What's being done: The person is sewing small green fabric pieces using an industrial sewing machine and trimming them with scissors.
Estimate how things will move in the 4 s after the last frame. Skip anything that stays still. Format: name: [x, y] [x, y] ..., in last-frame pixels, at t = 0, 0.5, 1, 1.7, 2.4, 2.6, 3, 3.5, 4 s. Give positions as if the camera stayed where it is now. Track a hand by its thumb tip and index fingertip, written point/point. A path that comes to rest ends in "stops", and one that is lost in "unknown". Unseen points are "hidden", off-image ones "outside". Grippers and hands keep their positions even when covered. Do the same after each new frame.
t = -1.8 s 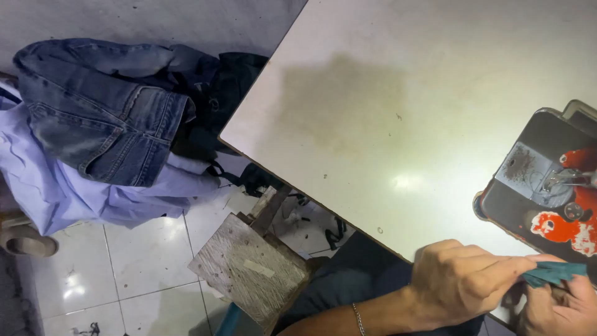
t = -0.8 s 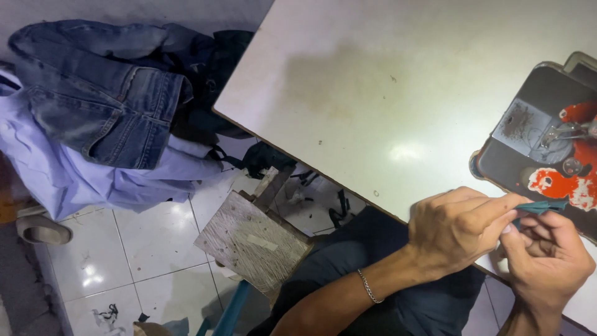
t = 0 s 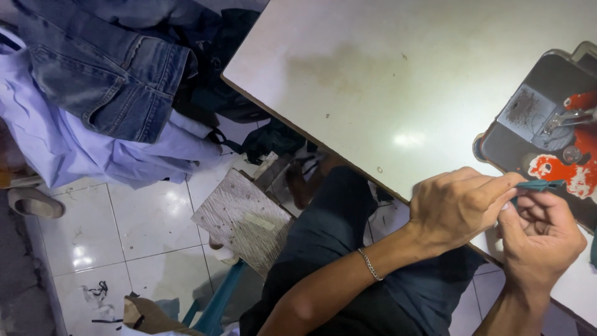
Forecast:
bunch of crossed green fabric strips: [537, 186] [535, 186] [531, 183] [504, 176] [472, 137] [478, 138] [479, 140] [519, 178] [510, 176]
left hand: [510, 189]/[518, 180] [511, 187]/[517, 181] [509, 190]/[515, 177] [520, 176]/[517, 162] [474, 134]/[474, 125] [478, 132]/[476, 124] [484, 143]/[482, 129] [533, 186]/[533, 168] [518, 170]/[522, 163]
right hand: [505, 197]/[525, 192] [507, 197]/[525, 192] [504, 196]/[520, 190] [493, 202]/[512, 181] [497, 195]/[498, 184] [499, 193]/[500, 183] [506, 193]/[509, 183] [512, 192]/[517, 180] [507, 189]/[508, 181]

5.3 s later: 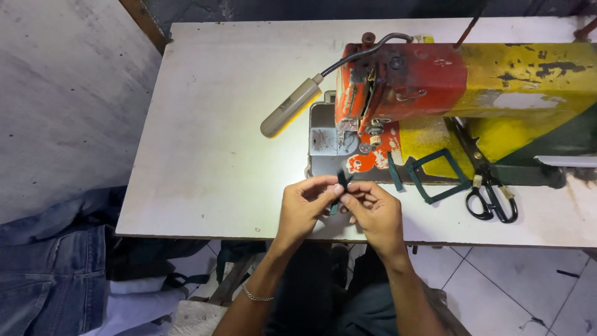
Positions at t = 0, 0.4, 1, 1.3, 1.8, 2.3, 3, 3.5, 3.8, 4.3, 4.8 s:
bunch of crossed green fabric strips: [341, 189] [342, 188] [342, 195] [341, 193] [337, 185] [307, 175] [248, 170] [252, 171] [301, 187] [326, 165] [331, 169]
square frame of green fabric: [438, 175] [438, 175] [438, 175] [438, 175] [438, 175] [442, 175] [318, 186] [318, 186] [318, 185] [380, 191] [388, 177]
single green fabric strip: [394, 173] [394, 173] [394, 173] [394, 173] [394, 173] [394, 173] [393, 161] [393, 154] [400, 158] stops
left hand: [342, 190]/[337, 180] [341, 193]/[337, 179] [348, 205]/[342, 188] [346, 200]/[341, 184] [340, 191]/[330, 169] [303, 180]/[292, 162] [248, 174]/[226, 160] [254, 175]/[228, 156] [299, 192]/[286, 163] [323, 168]/[311, 147] [329, 173]/[327, 161]
right hand: [343, 196]/[346, 190] [348, 192]/[350, 178] [348, 198]/[345, 194] [348, 198]/[347, 196] [351, 182]/[347, 185] [425, 192]/[451, 180] [361, 154]/[363, 142] [401, 148]/[408, 135] [331, 178]/[327, 170] [399, 190]/[396, 188] [350, 156]/[359, 142]

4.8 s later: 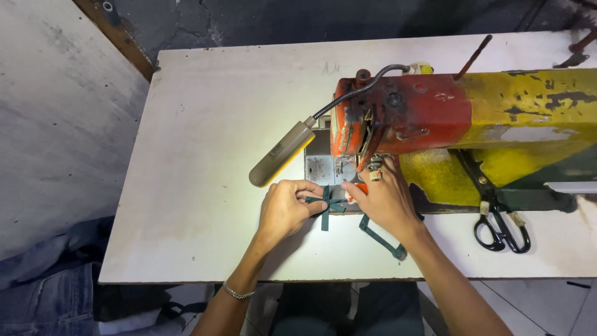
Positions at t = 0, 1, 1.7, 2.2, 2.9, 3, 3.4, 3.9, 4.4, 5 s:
bunch of crossed green fabric strips: [327, 203] [344, 198] [337, 195] [338, 191] stops
left hand: [325, 207]/[323, 194] [344, 202]/[330, 180] [330, 201]/[330, 201] [332, 198]/[332, 198] [325, 200]/[330, 199] [325, 198]/[333, 192] [317, 199]/[327, 192] [314, 206]/[334, 195] [318, 199]/[336, 190] [320, 187]/[331, 184]
right hand: [347, 185]/[356, 171] [354, 197]/[352, 188] [342, 192]/[335, 177] [342, 189]/[345, 185] [353, 206]/[343, 204] [353, 210]/[340, 202] [353, 209]/[341, 201] [359, 209]/[349, 198] [352, 199]/[347, 178] [345, 182]/[358, 186]

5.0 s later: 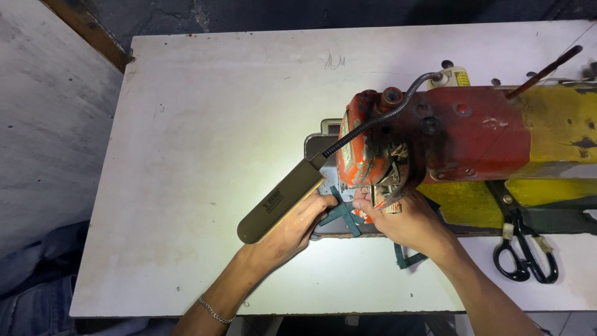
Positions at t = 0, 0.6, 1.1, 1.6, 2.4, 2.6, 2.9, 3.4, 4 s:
left hand: [323, 211]/[336, 206] [319, 211]/[337, 220] [308, 222]/[331, 217] [310, 220]/[332, 214] [308, 218]/[337, 210] [278, 188]/[291, 188] [342, 229]/[341, 197] [342, 230]/[342, 203] [343, 225]/[342, 200]
right hand: [350, 200]/[365, 203] [349, 203]/[363, 204] [344, 240]/[342, 227] [343, 233]/[339, 223] [350, 234]/[341, 226] [353, 234]/[342, 228] [363, 225]/[356, 211] [350, 231]/[344, 210] [357, 230]/[344, 210]

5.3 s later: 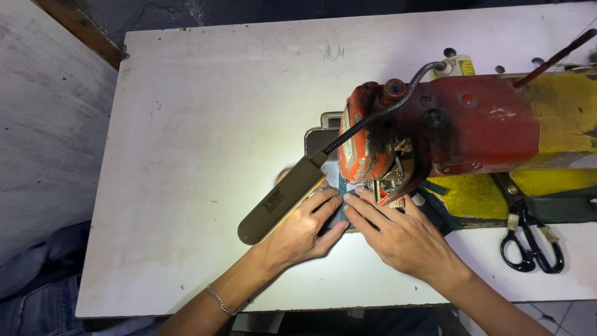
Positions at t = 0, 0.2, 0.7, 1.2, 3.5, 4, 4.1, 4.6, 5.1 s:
bunch of crossed green fabric strips: [342, 196] [343, 191] [345, 188] [347, 183] [349, 181] [353, 179] [352, 179] [332, 242] [332, 230]
black tailor's scissors: [521, 217] [521, 217] [521, 217] [521, 217] [521, 217] [521, 217] [521, 217] [527, 221] [544, 282]
left hand: [347, 222]/[343, 198] [350, 211]/[344, 190] [353, 201]/[344, 182] [350, 205]/[342, 184] [352, 217]/[345, 197] [358, 222]/[357, 189] [358, 226]/[358, 190] [346, 308]/[332, 261] [329, 250]/[337, 202]
right hand: [369, 222]/[350, 207] [364, 220]/[350, 197] [368, 212]/[350, 193] [587, 215]/outside unknown

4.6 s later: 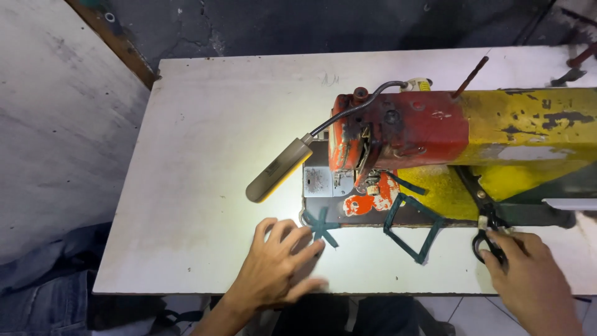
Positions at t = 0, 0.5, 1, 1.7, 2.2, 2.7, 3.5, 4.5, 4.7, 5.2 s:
bunch of crossed green fabric strips: [320, 227] [322, 225] [322, 229] [319, 224] [315, 211] [311, 212] [307, 219] [326, 245] [330, 244] [326, 245]
square frame of green fabric: [413, 228] [413, 228] [413, 228] [413, 228] [413, 228] [413, 228] [413, 228] [335, 229] [332, 233] [329, 243]
black tailor's scissors: [490, 220] [494, 260] [383, 279] [422, 287] [382, 292] [359, 281] [352, 276] [502, 239] stops
left hand: [329, 283]/[319, 244] [319, 242]/[328, 201] [321, 243]/[334, 210] [335, 264]/[318, 225] [303, 209]/[308, 212] [309, 218]/[302, 199] [304, 226]/[296, 206] [313, 257]/[323, 245] [321, 246]/[332, 240] [308, 252]/[313, 233]
right hand: [485, 255]/[493, 233] [498, 293]/[501, 244] [389, 316]/[387, 278] [408, 324]/[428, 284] [368, 330]/[389, 285] [344, 318]/[358, 279] [342, 312]/[350, 276] [300, 302]/[316, 264] [304, 304]/[313, 283] [336, 259]/[335, 241]

